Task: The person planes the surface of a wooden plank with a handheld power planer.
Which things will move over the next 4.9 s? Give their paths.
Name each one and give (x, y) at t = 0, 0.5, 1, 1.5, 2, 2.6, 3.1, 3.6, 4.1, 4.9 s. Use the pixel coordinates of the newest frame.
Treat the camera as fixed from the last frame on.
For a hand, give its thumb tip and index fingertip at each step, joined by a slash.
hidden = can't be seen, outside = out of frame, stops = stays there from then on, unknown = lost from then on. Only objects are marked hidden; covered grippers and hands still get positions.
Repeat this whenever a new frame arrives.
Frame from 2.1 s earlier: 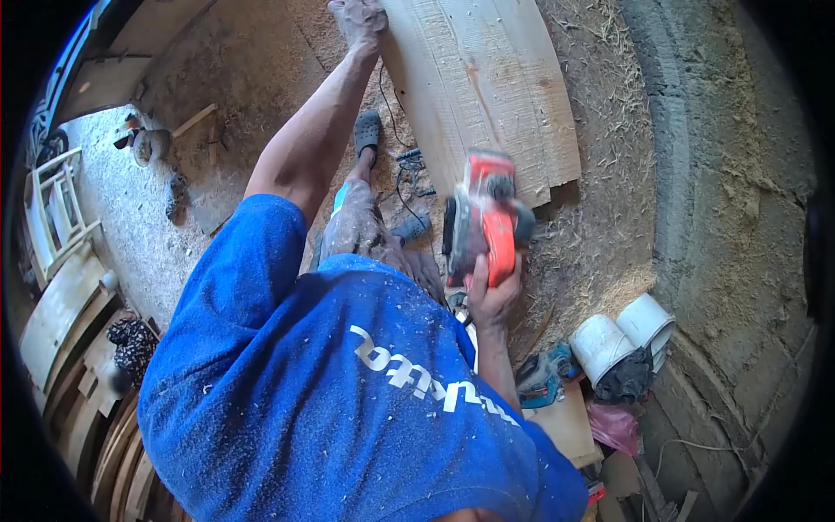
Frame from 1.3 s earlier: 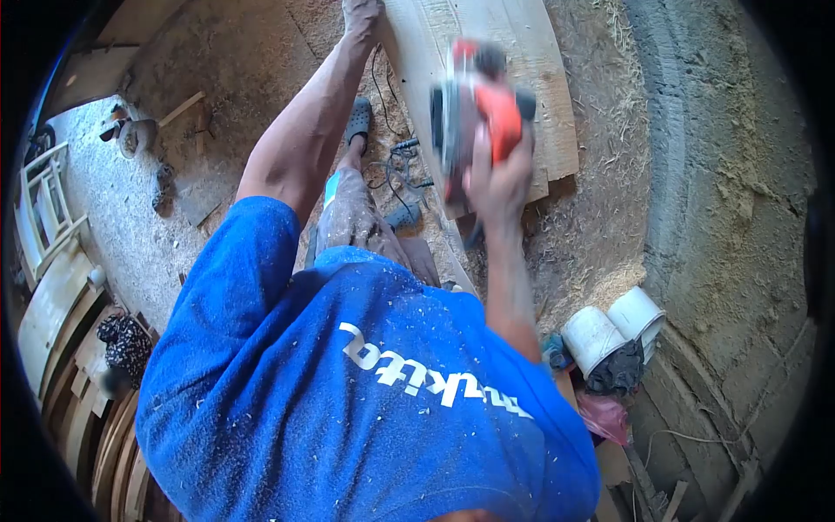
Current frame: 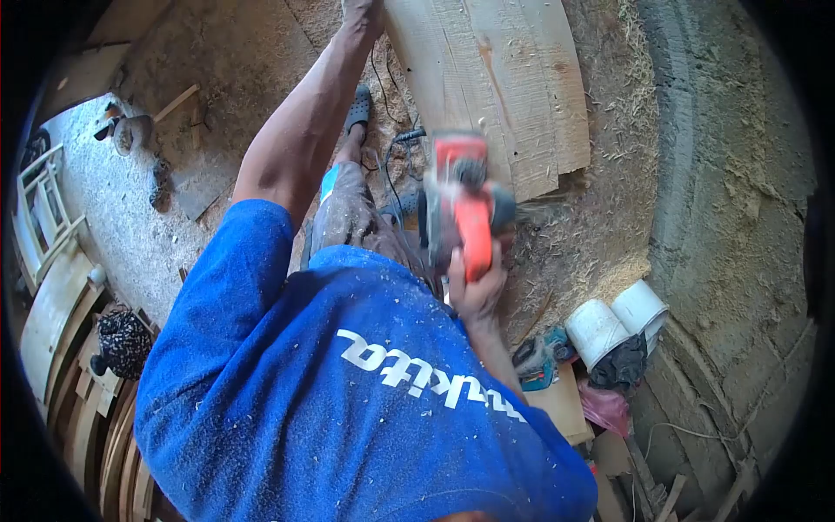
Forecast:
red and grey power planer: (465, 209) (419, 1) (483, 101) (533, 138) (526, 18) (506, 133) outside (483, 205) outside (530, 198)
wide pale wooden plank: (489, 72) (498, 40) (490, 45) (507, 68) (504, 59) (500, 47) (486, 53) (500, 70) (466, 12) (518, 86)
right hand: (455, 252)/(473, 233) outside (488, 110)/(503, 91) (532, 154)/(546, 138) outside (504, 157)/(518, 140) outside (472, 251)/(488, 235) outside (520, 234)/(527, 222)

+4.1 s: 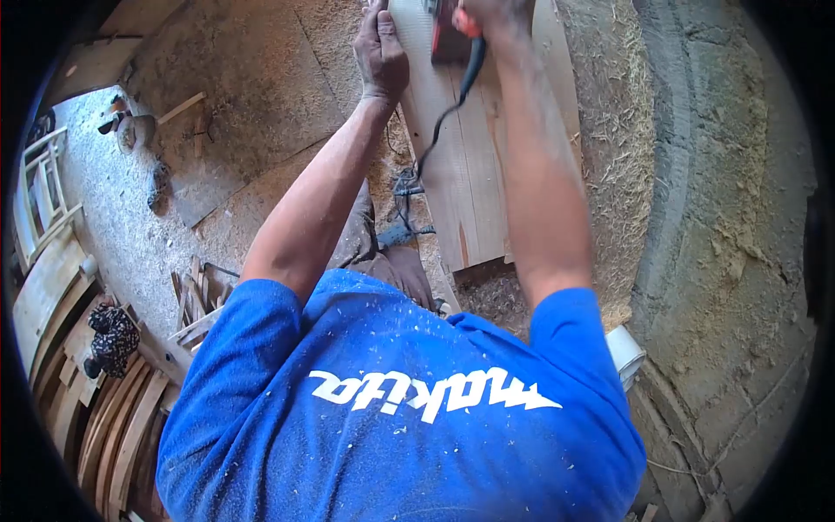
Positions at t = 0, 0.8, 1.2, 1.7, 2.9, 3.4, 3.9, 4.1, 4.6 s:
red and grey power planer: (457, 23) (516, 265) (539, 103) (554, 241) (540, 261) (570, 157) (555, 128) (545, 227) (559, 169)
wide pale wooden plank: (476, 117) (517, 174) (519, 164) (522, 173) (540, 180) (528, 173) (519, 175) (516, 171) (511, 168)
left hand: (385, 10)/outside (456, 35)/(439, 2) (454, 31)/outside (443, 24)/outside (448, 26)/outside (450, 25)/outside (444, 24)/outside (443, 20)/outside (448, 25)/outside
right hand: outside (503, 299)/(511, 285) (568, 58)/(571, 52) (551, 266)/(558, 253) (534, 295)/(541, 284) (573, 161)/(579, 148) (587, 80)/(589, 69) (547, 248)/(558, 230) (559, 175)/(567, 161)

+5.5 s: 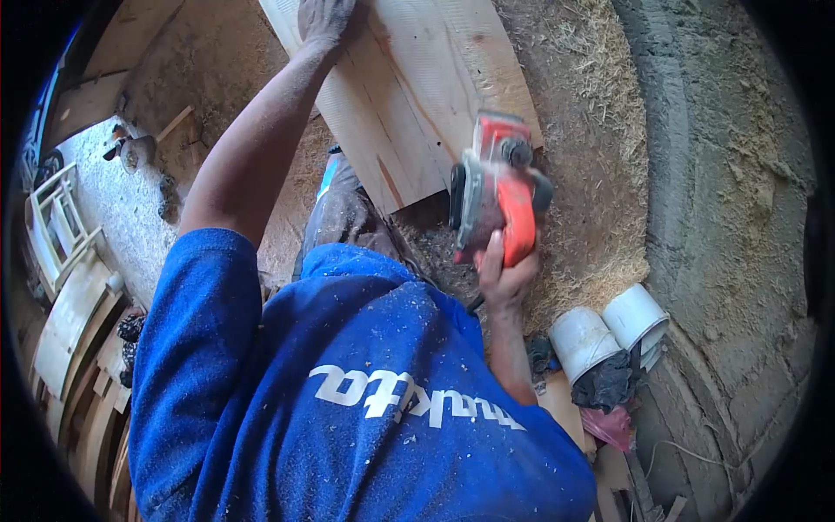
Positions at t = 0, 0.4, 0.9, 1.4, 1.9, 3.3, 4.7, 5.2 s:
red and grey power planer: (500, 191) (487, 6) outside (546, 138) outside hidden (394, 57) (364, 94)
wide pale wooden plank: (417, 72) (410, 58) (412, 44) (412, 63) (420, 67) hidden (392, 96) (415, 42)
right hand: (491, 226)/(503, 212) outside outside (551, 179)/(557, 169) outside unknown

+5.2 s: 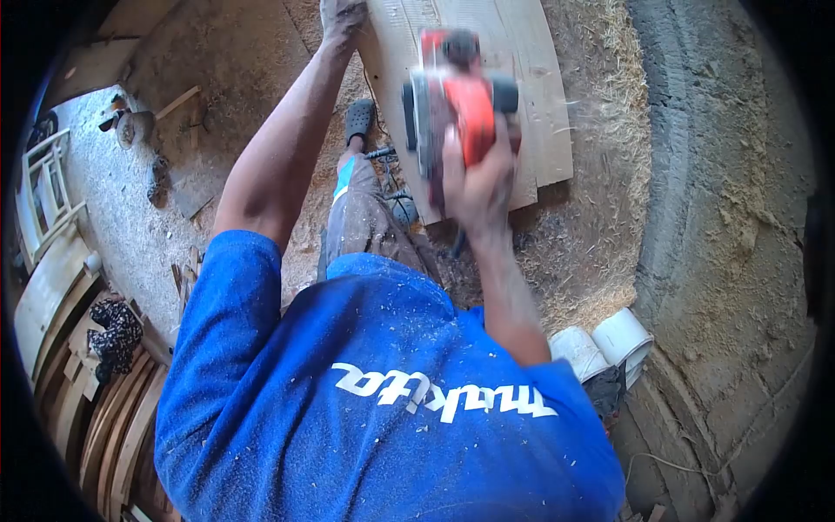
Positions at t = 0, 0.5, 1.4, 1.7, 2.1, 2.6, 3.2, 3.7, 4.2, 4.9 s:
red and grey power planer: (459, 115) (462, 49) outside outside (503, 82) outside outside outside outside (404, 8)
wide pale wooden plank: (470, 65) (461, 60) (443, 50) (438, 14) outside outside outside outside outside outside

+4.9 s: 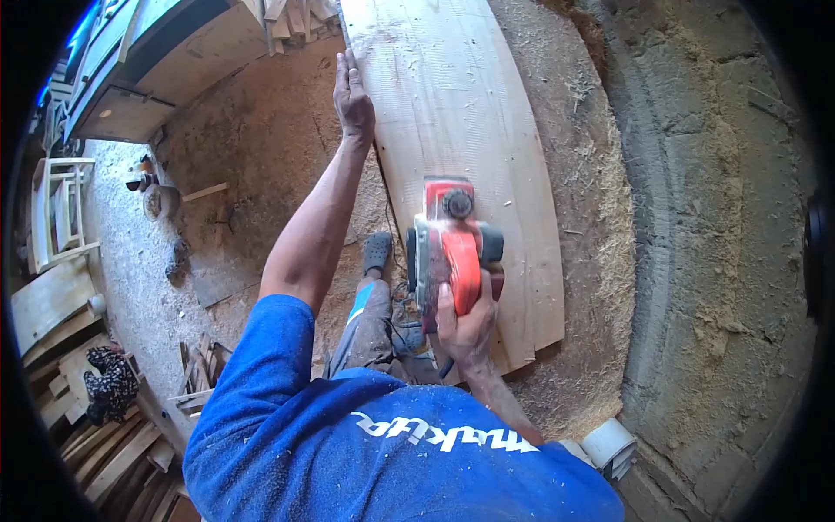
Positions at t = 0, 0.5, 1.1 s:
red and grey power planer: (453, 251) (371, 54) (385, 94)
wide pale wooden plank: (454, 144) (446, 93) (446, 93)
left hand: (351, 67)/(346, 51) (255, 116)/(265, 106) (265, 52)/(272, 50)
right hand: (445, 286)/(460, 267) (366, 44)/(379, 33) (383, 113)/(406, 87)

